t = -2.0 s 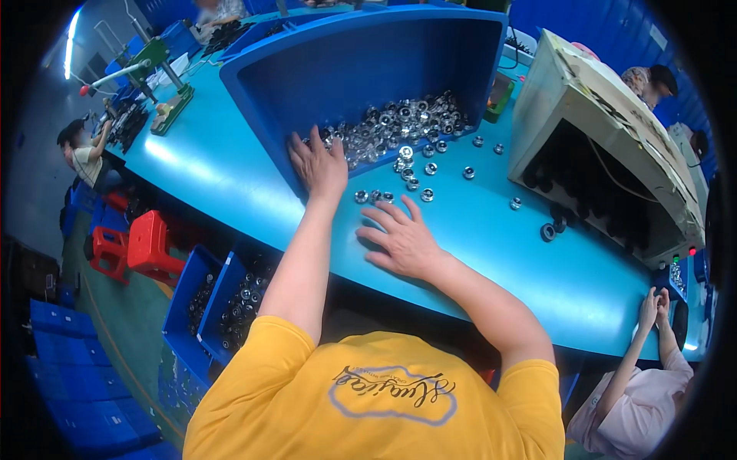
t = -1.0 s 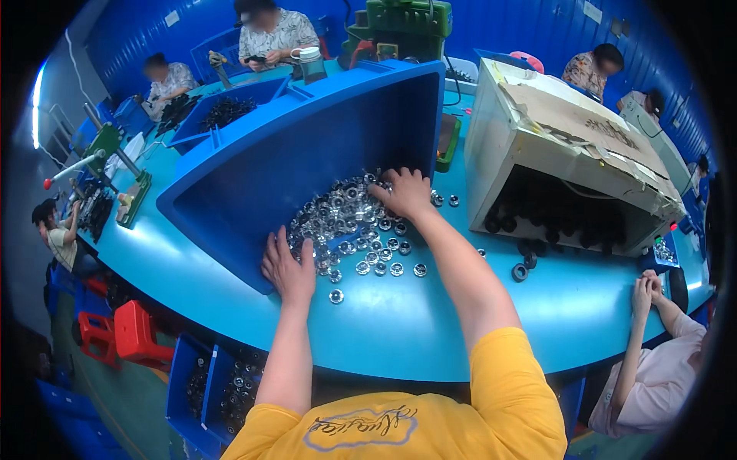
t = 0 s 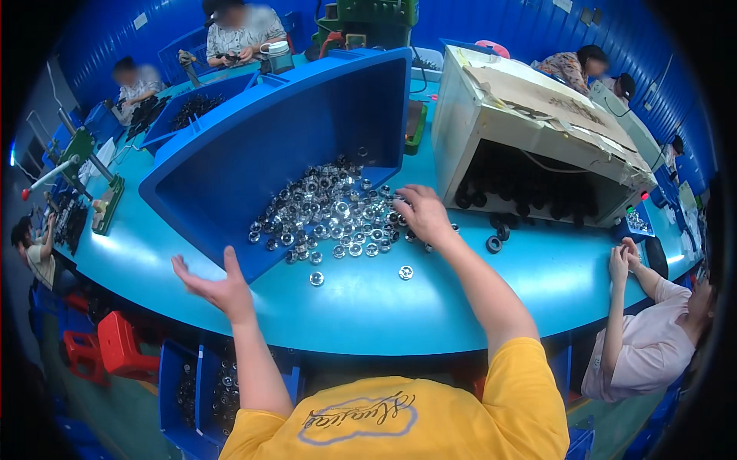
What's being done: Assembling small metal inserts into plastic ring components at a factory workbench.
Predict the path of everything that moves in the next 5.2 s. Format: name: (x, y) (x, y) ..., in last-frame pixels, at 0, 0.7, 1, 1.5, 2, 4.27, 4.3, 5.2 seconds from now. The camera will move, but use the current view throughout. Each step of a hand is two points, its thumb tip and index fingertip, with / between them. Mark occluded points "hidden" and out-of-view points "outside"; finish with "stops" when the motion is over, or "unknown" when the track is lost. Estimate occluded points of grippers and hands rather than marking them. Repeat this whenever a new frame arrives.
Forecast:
black plastic ring: (494, 244) (494, 244) (494, 244) (443, 294) (405, 364) (387, 367) (386, 368) (381, 371)
shiny metal insert: (405, 273) (405, 273) (405, 273) (405, 273) (405, 273) (405, 273) (405, 273) (421, 372)
large blue plastic bin: (282, 149) (293, 152) (304, 309) stops
left hand: (227, 251)/(184, 254) (244, 240)/(227, 230) (260, 275)/(228, 266) (423, 357)/(415, 320) (410, 385)/(405, 358) (367, 362)/(398, 371) (364, 362)/(397, 370) (362, 366)/(392, 366)
right hand: (396, 208)/(401, 195) (481, 241)/(481, 232) (505, 240)/(513, 231) (457, 297)/(447, 297) (423, 366)/(407, 368) (401, 371)/(398, 361) (403, 363)/(400, 353) (423, 376)/(415, 363)

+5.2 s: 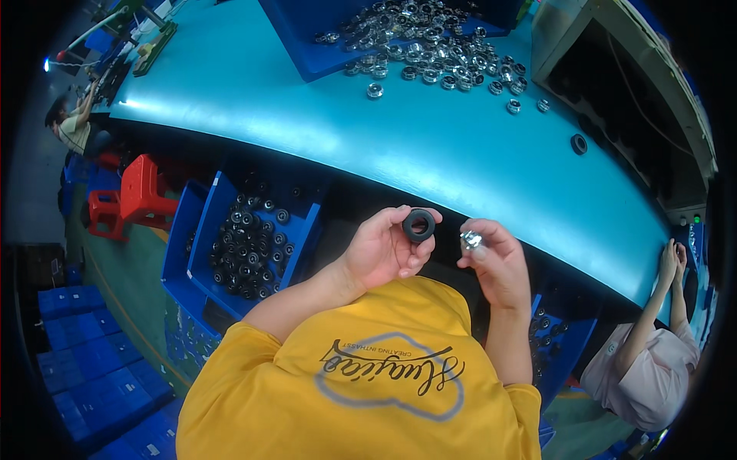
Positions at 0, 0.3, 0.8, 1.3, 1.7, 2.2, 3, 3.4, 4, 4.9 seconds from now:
black plastic ring: (419, 225) (427, 232) (434, 238) (434, 236) (431, 237) (425, 236) stops
shiny metal insert: (471, 240) (450, 246) (432, 244) (433, 241) (431, 240) (424, 238) stops
left hand: (401, 205)/(438, 219) (411, 214)/(441, 224) (423, 221)/(444, 232) (438, 243)/(447, 227) (436, 246)/(441, 227) (431, 243)/(438, 227) (424, 232)/(432, 218) (427, 235)/(435, 224) (424, 239)/(431, 221) (433, 255)/(437, 225)
right hand: (472, 246)/(466, 226) (453, 250)/(449, 236) (439, 250)/(447, 236) (440, 247)/(449, 223) (439, 246)/(444, 225) (436, 244)/(438, 230) (433, 245)/(433, 230) (434, 242)/(432, 230) (432, 245)/(430, 231) (438, 239)/(426, 228)

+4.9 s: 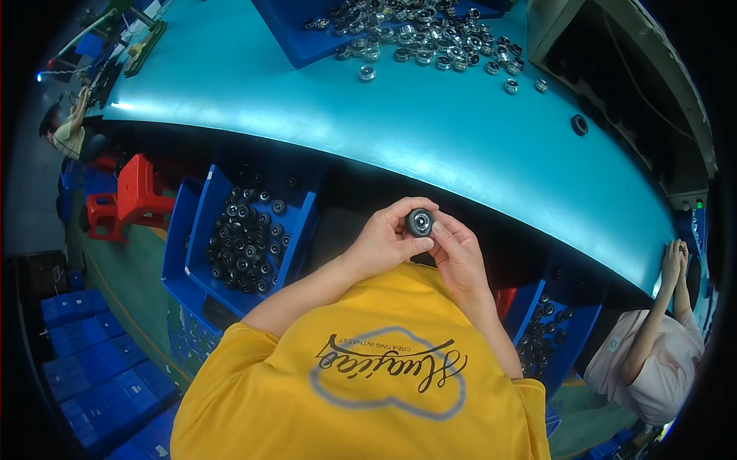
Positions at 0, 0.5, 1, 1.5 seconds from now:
left hand: (433, 240)/(435, 209) (423, 233)/(429, 215) (421, 231)/(427, 213) (429, 249)/(432, 212)

